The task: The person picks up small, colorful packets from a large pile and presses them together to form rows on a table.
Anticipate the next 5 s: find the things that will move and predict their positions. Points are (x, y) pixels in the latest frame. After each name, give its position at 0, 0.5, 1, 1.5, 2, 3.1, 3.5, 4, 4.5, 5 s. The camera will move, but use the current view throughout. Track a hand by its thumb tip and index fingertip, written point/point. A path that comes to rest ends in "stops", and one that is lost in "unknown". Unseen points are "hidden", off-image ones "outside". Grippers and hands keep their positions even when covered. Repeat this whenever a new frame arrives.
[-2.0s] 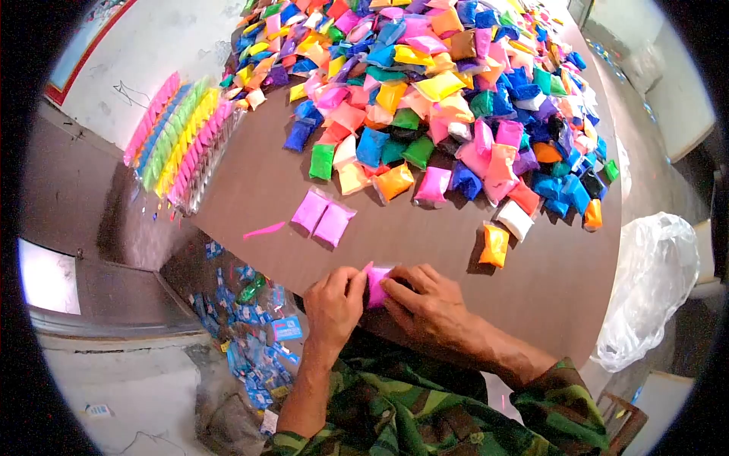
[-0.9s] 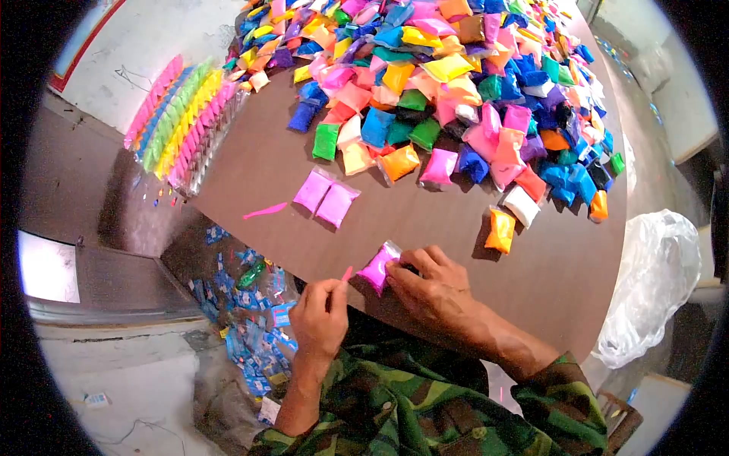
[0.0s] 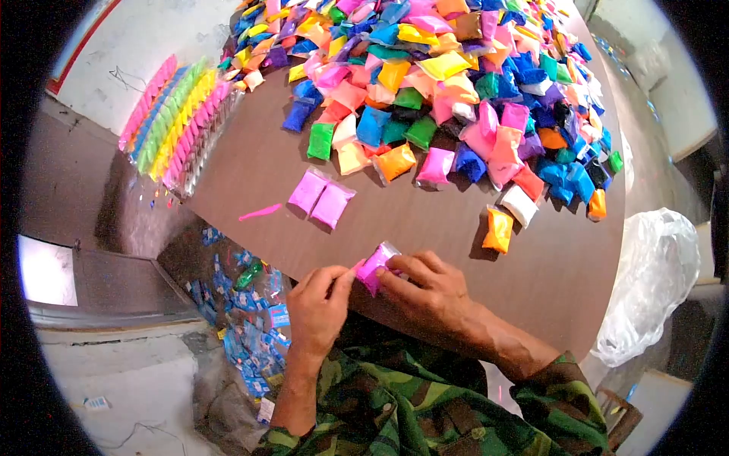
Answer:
small pink plastic tool: (357, 267) (355, 258) (353, 251) (306, 247) stops
magenta clay packet: (376, 269) (379, 267) (373, 268) (357, 235) (345, 217) (352, 215) stops
magenta clay packet: (489, 26) (489, 26) (489, 26) (489, 26) (489, 26) (491, 25) (519, 40) (421, 219) (382, 260) (382, 261)
left hand: (347, 275)/(343, 273) (368, 255)/(361, 256) (346, 255)/(340, 254) (300, 253)/(297, 256) stops
right hand: (390, 293)/(384, 276) (386, 306)/(375, 284) (385, 302)/(378, 287) (371, 264)/(363, 245) (358, 241)/(351, 224) (493, 21)/(509, 21) (535, 36)/(532, 44) (439, 209)/(438, 209) (402, 302)/(382, 276) (413, 274)/(408, 263)

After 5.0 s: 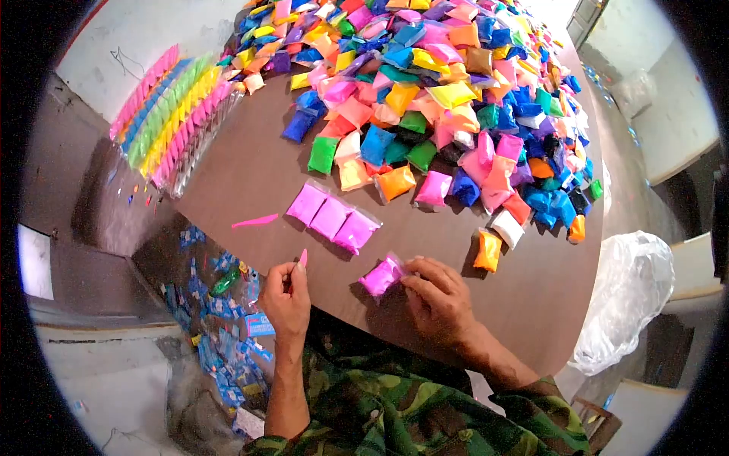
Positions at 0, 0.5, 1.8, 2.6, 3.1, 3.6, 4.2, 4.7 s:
right hand: (411, 289)/(408, 279) (413, 285)/(411, 275) (390, 295)/(392, 271) (398, 292)/(392, 278) (401, 289)/(395, 278) (404, 286)/(398, 277) (398, 297)/(384, 283) (386, 307)/(388, 279)

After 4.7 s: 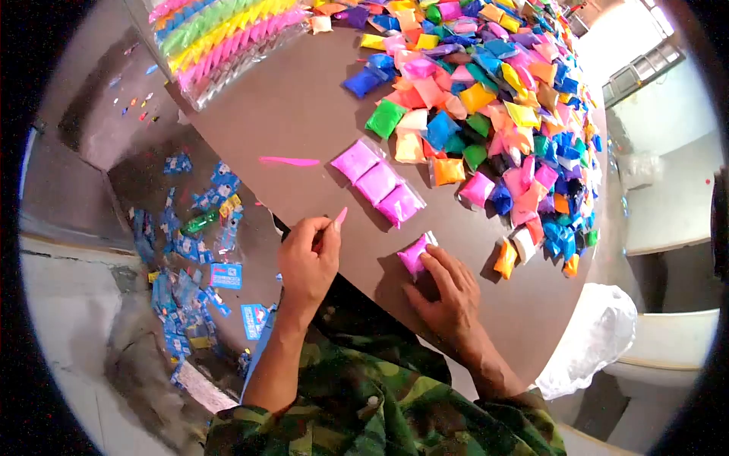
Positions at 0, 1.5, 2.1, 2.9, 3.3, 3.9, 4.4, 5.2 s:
small pink plastic tool: (341, 218) (340, 217) (340, 216) (341, 222) (338, 235) (317, 251) (329, 255) (342, 265)
magenta clay packet: (416, 255) (427, 254) (433, 257) (401, 265) (400, 260) (419, 230) stops
left hand: (335, 224)/(326, 225) (335, 223)/(328, 225) (335, 223)/(328, 227) (336, 228)/(328, 230) (332, 243)/(325, 245) (312, 258)/(306, 261) (322, 262)/(316, 263) (337, 270)/(329, 271)
right hand: (413, 288)/(425, 260) (440, 263)/(441, 249) (449, 263)/(448, 255) (401, 303)/(414, 274) (408, 294)/(415, 267) (429, 282)/(434, 261) (417, 314)/(423, 298) (415, 292)/(422, 277)

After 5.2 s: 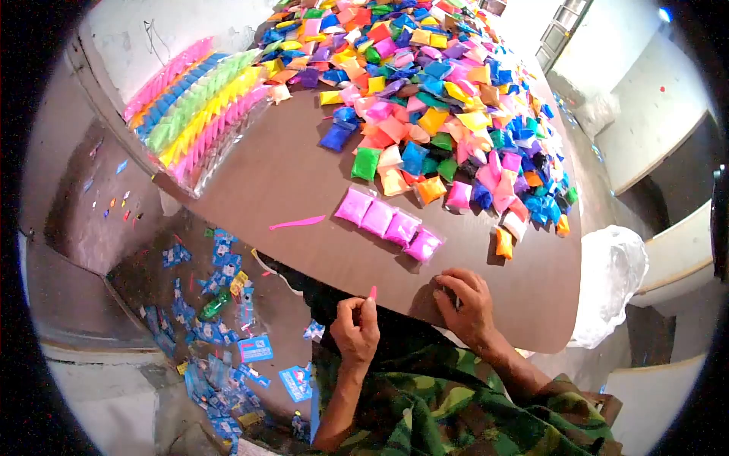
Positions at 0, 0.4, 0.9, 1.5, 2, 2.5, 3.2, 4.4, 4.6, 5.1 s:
small pink plastic tool: (372, 294) (371, 293) (368, 291) (365, 293) (367, 292) (366, 292) (355, 279) (356, 258) stops
magenta clay packet: (401, 229) (401, 229) (401, 229) (398, 229) (427, 239) (445, 239) (461, 233) (439, 256) (438, 262) (463, 236)
magenta clay packet: (424, 245) (422, 245) (457, 240) (470, 223) stops
left hand: (370, 300)/(363, 303) (370, 298)/(363, 305) (369, 296)/(361, 305) (366, 298)/(360, 307) (368, 296)/(360, 305) (366, 299)/(360, 308) (355, 285)/(351, 295) (355, 266)/(349, 276) stops
right hand: (439, 295)/(441, 281) (425, 266)/(435, 241) (457, 255)/(466, 236) (399, 249)/(410, 221) (429, 256)/(441, 232) (474, 232)/(445, 235) (473, 234)/(461, 232) (442, 265)/(437, 258) (439, 271)/(438, 259) (469, 239)/(478, 224)

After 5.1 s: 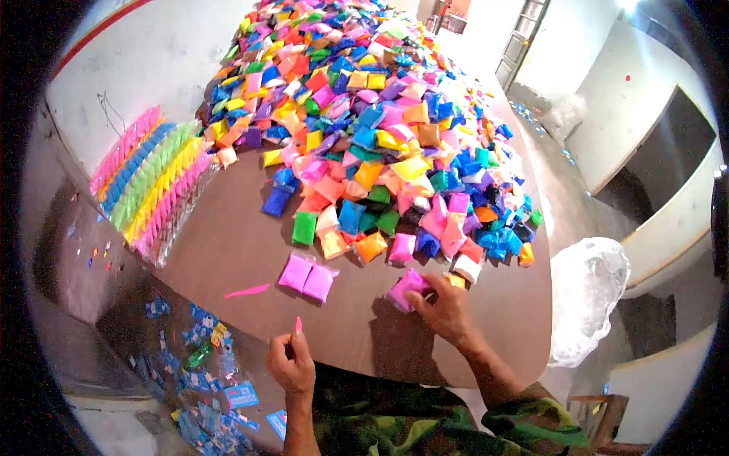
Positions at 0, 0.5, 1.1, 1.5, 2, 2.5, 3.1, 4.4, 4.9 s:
small pink plastic tool: (298, 325) (299, 325) (298, 325) (298, 324) (299, 323) (299, 323) (298, 324) (339, 307) (355, 297)
magenta clay packet: (406, 292) (403, 280) (400, 263) stops
pink clay packet: (399, 132) (399, 132) (399, 132) (406, 123) (361, 266) (349, 295) (347, 293) (427, 293) (427, 293)
left hand: (298, 331)/(295, 341) (299, 331)/(294, 342) (297, 330)/(294, 341) (299, 330)/(294, 341) (298, 330)/(295, 339) (299, 332)/(295, 339) (297, 331)/(294, 338) (336, 313)/(332, 320) (331, 277)/(322, 281)
right hand: (411, 295)/(420, 278) (404, 285)/(416, 260) (416, 160)/(424, 140) (416, 116)/(419, 117) (372, 281)/(371, 267) (359, 321)/(358, 301) (357, 313)/(351, 291) (347, 315)/(328, 318) (354, 289)/(346, 302)

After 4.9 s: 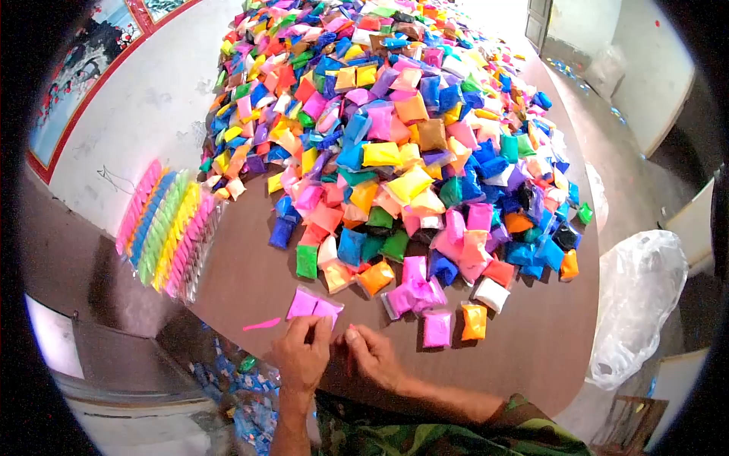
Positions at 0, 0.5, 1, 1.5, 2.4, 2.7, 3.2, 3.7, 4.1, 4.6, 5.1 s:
small pink plastic tool: (351, 340) (352, 336) (352, 332) (353, 328) (348, 348) (347, 344) (348, 347) (346, 365) (343, 366) (342, 368) (346, 362)
light magenta clay packet: (309, 198) (308, 197) (305, 210) (325, 322) (326, 366) (333, 357) (322, 359) (315, 381) (312, 380) (310, 380) (313, 372)
left hand: (324, 321)/(318, 324) (319, 217)/(301, 205) (308, 222)/(294, 205) (324, 340)/(308, 321) (335, 378)/(317, 368) (338, 367)/(319, 359) (323, 365)/(313, 364) (316, 384)/(312, 383) (307, 382)/(308, 384) (305, 380)/(306, 382) (309, 374)/(313, 376)
right hand: (347, 333)/(343, 343) (338, 341)/(343, 354) (338, 339)/(343, 356) (346, 336)/(338, 331) (329, 359)/(324, 354) (334, 350)/(331, 353) (330, 355)/(321, 351) (322, 379)/(321, 376) (321, 379)/(318, 378) (320, 382)/(320, 384) (324, 371)/(323, 378)

